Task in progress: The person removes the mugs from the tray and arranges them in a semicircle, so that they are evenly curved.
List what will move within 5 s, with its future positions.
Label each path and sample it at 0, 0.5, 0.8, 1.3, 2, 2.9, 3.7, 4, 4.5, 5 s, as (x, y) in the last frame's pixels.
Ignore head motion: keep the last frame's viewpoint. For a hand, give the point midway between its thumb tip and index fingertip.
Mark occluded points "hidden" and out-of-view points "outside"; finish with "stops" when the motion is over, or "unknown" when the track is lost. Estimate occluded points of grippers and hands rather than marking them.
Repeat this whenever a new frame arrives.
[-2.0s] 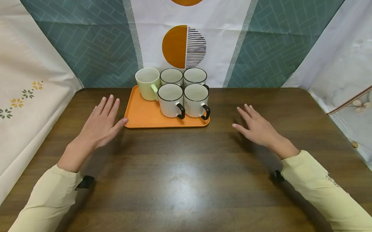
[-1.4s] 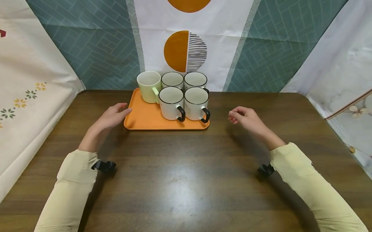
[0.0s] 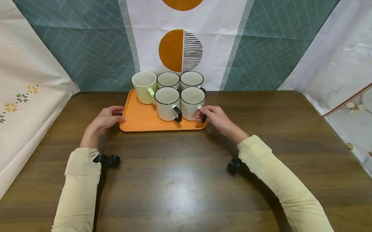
white mug with black rim and handle: (192, 104) (193, 105) (194, 105) (195, 107) (209, 93) (224, 74) (221, 86) stops
right hand: (197, 112) (200, 112) (201, 111) (205, 111) (224, 98) (235, 78) (228, 89) (227, 91) stops

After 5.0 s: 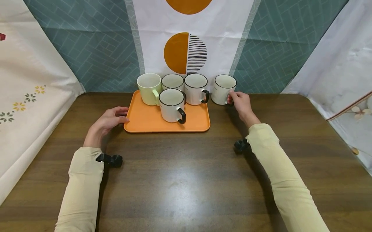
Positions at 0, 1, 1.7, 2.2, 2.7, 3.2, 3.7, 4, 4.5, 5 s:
white mug with black rim and handle: (172, 105) (172, 105) (172, 105) (172, 105) (172, 105) (172, 105) (174, 107) (175, 109) (186, 102) (206, 78)
right hand: (228, 94) (223, 91) (187, 108) (177, 111) (174, 113) (177, 112) (183, 113) (186, 114) (199, 107) (224, 84)

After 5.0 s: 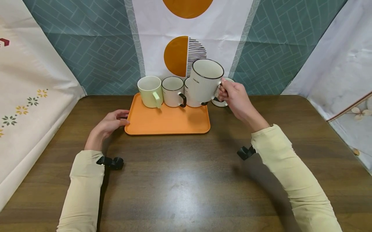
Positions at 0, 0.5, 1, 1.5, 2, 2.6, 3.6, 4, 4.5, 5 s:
white mug with black rim and handle: (205, 81) (234, 67) (253, 71) (255, 84) (248, 94) (246, 96) stops
right hand: (223, 86) (248, 73) (264, 75) (263, 88) (255, 97) (251, 101) (249, 103) (249, 101) (248, 102) (257, 100)

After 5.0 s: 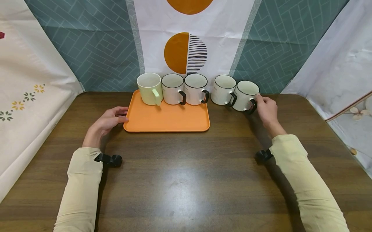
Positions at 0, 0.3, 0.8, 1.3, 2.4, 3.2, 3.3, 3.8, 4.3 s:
ribbed white mug with black rim and handle: (195, 90) (195, 90) (195, 90) (195, 90) (195, 91) (196, 95) (196, 95) (196, 98) (197, 101)
right hand: (257, 99) (264, 87) (227, 94) (209, 93) (199, 96) (200, 100) (200, 100) (207, 102) (211, 103)

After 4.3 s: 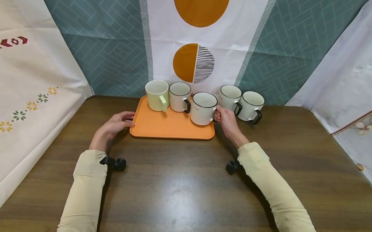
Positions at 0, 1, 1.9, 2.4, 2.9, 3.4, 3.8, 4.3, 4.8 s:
ribbed white mug with black rim and handle: (203, 108) (231, 103) (285, 102) (285, 112) (276, 121) (273, 121) (270, 121) stops
right hand: (217, 110) (254, 107) (310, 109) (308, 118) (298, 126) (288, 129) (282, 130) (275, 130) (274, 129)

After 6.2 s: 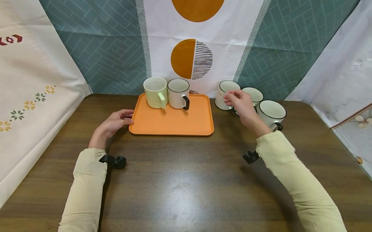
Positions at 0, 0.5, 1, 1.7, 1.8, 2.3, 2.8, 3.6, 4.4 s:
white mug with black rim and handle: (178, 93) (178, 93) (178, 93) (179, 94) (179, 95) (182, 99) (187, 103) (209, 106) (240, 125)
right hand: (224, 94) (197, 94) (186, 96) (180, 100) (180, 101) (186, 105) (191, 109) (219, 113) (257, 134)

